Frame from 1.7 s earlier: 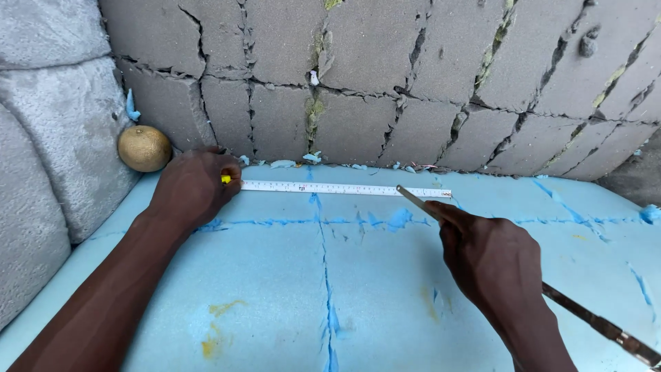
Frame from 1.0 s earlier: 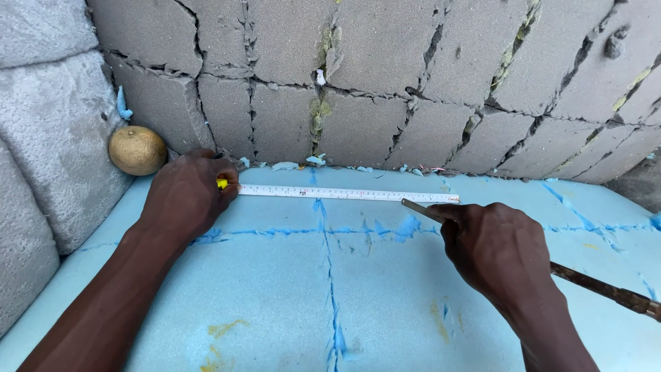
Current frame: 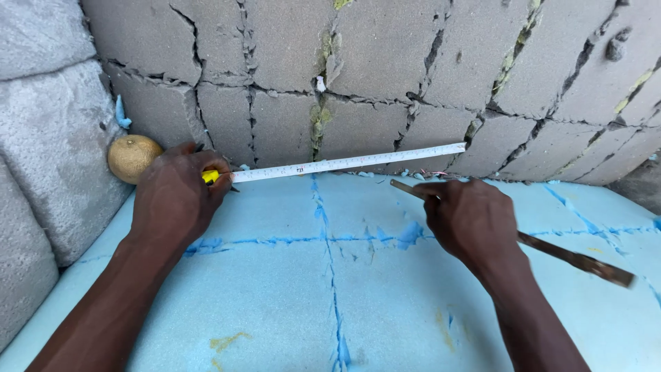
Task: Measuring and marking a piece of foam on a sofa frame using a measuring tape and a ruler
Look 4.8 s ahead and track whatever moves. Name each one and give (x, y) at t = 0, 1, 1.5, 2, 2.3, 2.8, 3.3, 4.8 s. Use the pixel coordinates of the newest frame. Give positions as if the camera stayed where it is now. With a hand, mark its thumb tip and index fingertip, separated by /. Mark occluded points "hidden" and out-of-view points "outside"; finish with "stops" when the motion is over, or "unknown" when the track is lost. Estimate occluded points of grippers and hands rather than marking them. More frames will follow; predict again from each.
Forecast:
yellow tape measure with white tape: (333, 164) (335, 193) (340, 251) (350, 253) (350, 255) (362, 203) (357, 192) (356, 209)
long thin metal blade (ruler): (501, 229) (647, 291) (620, 323) (593, 355) outside (568, 366) (583, 363) outside
left hand: (227, 176)/(230, 173) (227, 190)/(225, 193) (222, 237)/(215, 248) (230, 240)/(221, 249) (222, 244)/(220, 250) (229, 209)/(224, 214) (229, 199)/(225, 204) (238, 188)/(232, 190)
right hand: (446, 204)/(447, 211) (580, 268)/(577, 242) unknown

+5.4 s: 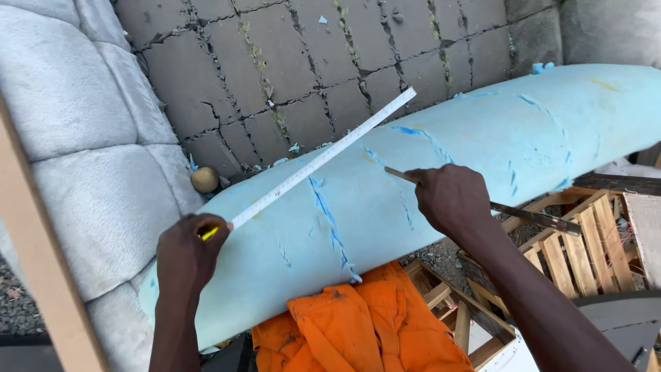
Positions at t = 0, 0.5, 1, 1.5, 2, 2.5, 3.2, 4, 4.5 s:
yellow tape measure with white tape: (310, 168) (319, 257) (362, 288) (369, 268) (369, 267) (356, 241) (313, 208) (304, 209) (300, 212)
long thin metal blade (ruler): (477, 200) (481, 263) (488, 363) outside (432, 313) (422, 311) (443, 292) (424, 306) (430, 324)
left hand: (231, 226)/(227, 227) (233, 331)/(229, 333) (288, 325)/(282, 320) (296, 308)/(290, 304) (293, 303)/(288, 305) (280, 306)/(275, 308) (260, 302)/(256, 301) stops
right hand: (426, 187)/(414, 181) (443, 236)/(429, 216) (466, 335)/(450, 316) (471, 346)/(470, 318) (419, 290)/(422, 266) (413, 306)/(412, 279) (434, 287)/(427, 263) (410, 297)/(409, 277) (431, 296)/(415, 277)

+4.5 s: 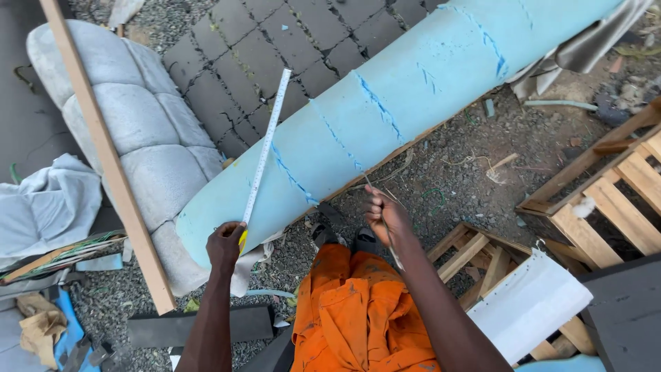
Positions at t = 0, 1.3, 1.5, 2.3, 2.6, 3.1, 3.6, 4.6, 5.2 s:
yellow tape measure with white tape: (264, 152) (358, 116) (350, 116) (343, 126) (342, 126) (345, 127) (328, 109) (323, 100) (318, 99)
long thin metal blade (ruler): (383, 222) (502, 164) (548, 127) (507, 95) (466, 82) (501, 116) (483, 80) (456, 37) (443, 20)
left hand: (244, 222)/(242, 223) (296, 153)/(295, 156) (290, 154)/(289, 159) (283, 164)/(281, 165) (281, 164)/(282, 163) (284, 166)/(284, 166) (265, 147)/(266, 151) (266, 133)/(265, 135) (264, 134)/(264, 133)
right hand: (372, 193)/(365, 185) (492, 138)/(484, 131) (531, 95)/(526, 90) (487, 76)/(481, 67) (444, 73)/(435, 62) (479, 108)/(465, 96) (460, 71)/(450, 59) (436, 35)/(430, 25) (416, 27)/(400, 32)

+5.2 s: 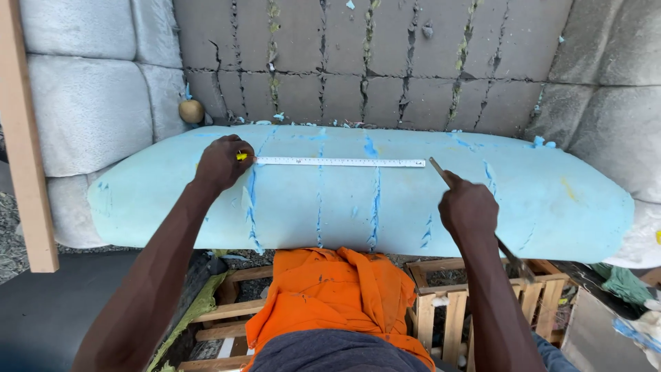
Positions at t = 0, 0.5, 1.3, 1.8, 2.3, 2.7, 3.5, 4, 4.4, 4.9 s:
yellow tape measure with white tape: (330, 161) (333, 162) (332, 140) (337, 134) (334, 135) (335, 134) (328, 119) (326, 118) (327, 116) (330, 124)
long thin metal blade (ruler): (477, 215) (498, 214) (506, 252) (479, 231) (486, 168) (471, 134) (466, 130) (451, 123) (452, 123) (492, 142)
left hand: (253, 160)/(254, 157) (254, 159)/(256, 155) (257, 139)/(257, 136) (274, 126)/(272, 124) (271, 128)/(271, 128) (270, 127)/(271, 128) (265, 122)/(265, 122) (264, 122)/(266, 120) (265, 122)/(265, 121) (271, 127)/(271, 126)
right hand: (455, 196)/(443, 176) (455, 193)/(448, 189) (472, 224)/(457, 206) (460, 218)/(447, 196) (458, 149)/(444, 140) (441, 132)/(434, 131) (433, 128)/(434, 129) (424, 120)/(426, 123) (421, 122)/(426, 130) (446, 142)/(449, 149)

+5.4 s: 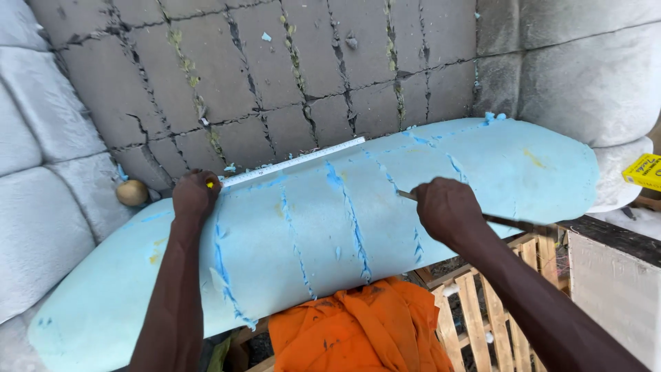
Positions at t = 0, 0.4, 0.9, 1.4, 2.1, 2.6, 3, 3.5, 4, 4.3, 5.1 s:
yellow tape measure with white tape: (286, 164) (287, 190) (297, 239) (326, 277) (287, 321) (273, 339) (283, 339) (300, 333) (313, 335) (333, 322) (406, 226)
long thin metal blade (ruler): (473, 214) (479, 300) (445, 293) (424, 316) (404, 320) (404, 323) (395, 318) (386, 310) (397, 315) outside (557, 337)
left hand: (219, 183)/(218, 183) (209, 218)/(207, 215) (217, 292)/(214, 289) (251, 343)/(243, 341) outside outside outside outside outside outside (328, 255)/(320, 253)
right hand: (424, 199)/(429, 206) (447, 275)/(430, 246) (424, 274)/(416, 246) (416, 312)/(422, 286) (397, 305)/(407, 288) (401, 310)/(405, 291) (390, 309)/(394, 288) (390, 289)/(377, 277) (399, 294)/(393, 285) (486, 362)/(470, 342) (561, 317)/(541, 303)

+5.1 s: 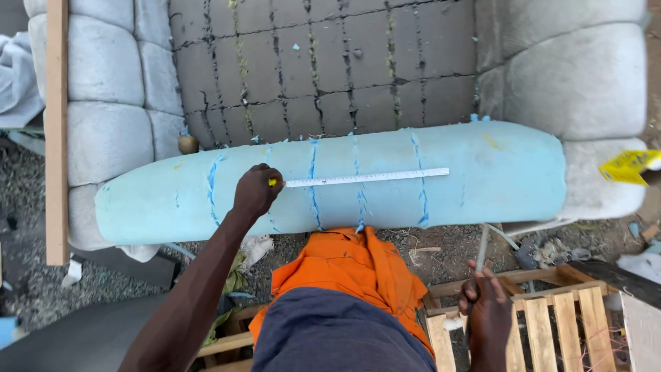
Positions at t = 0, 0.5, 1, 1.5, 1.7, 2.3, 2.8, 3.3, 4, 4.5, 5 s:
yellow tape measure with white tape: (358, 178) (363, 177) (363, 179) (373, 177) (371, 178) (368, 180) (370, 182) (370, 171) (367, 144) stops
long thin metal blade (ruler): (474, 295) (498, 248) (494, 251) (487, 258) (492, 247) (496, 226) (507, 235) (512, 251) (513, 247) (502, 205) (508, 151)
left hand: (285, 180)/(282, 181) (289, 182)/(286, 182) (291, 183)/(289, 182) (297, 182)/(294, 182) (297, 183)/(294, 182) (297, 182)/(296, 182) (299, 184)/(295, 184) (296, 174)/(292, 175) (302, 148)/(299, 147) stops
right hand: (479, 272)/(466, 260) (497, 223)/(486, 215) (496, 228)/(486, 218) (487, 231)/(480, 224) (487, 226)/(487, 218) (479, 207)/(475, 183) (486, 215)/(477, 191) (496, 232)/(488, 215) (504, 236)/(493, 213) (488, 186)/(475, 166) (480, 139)/(465, 134)

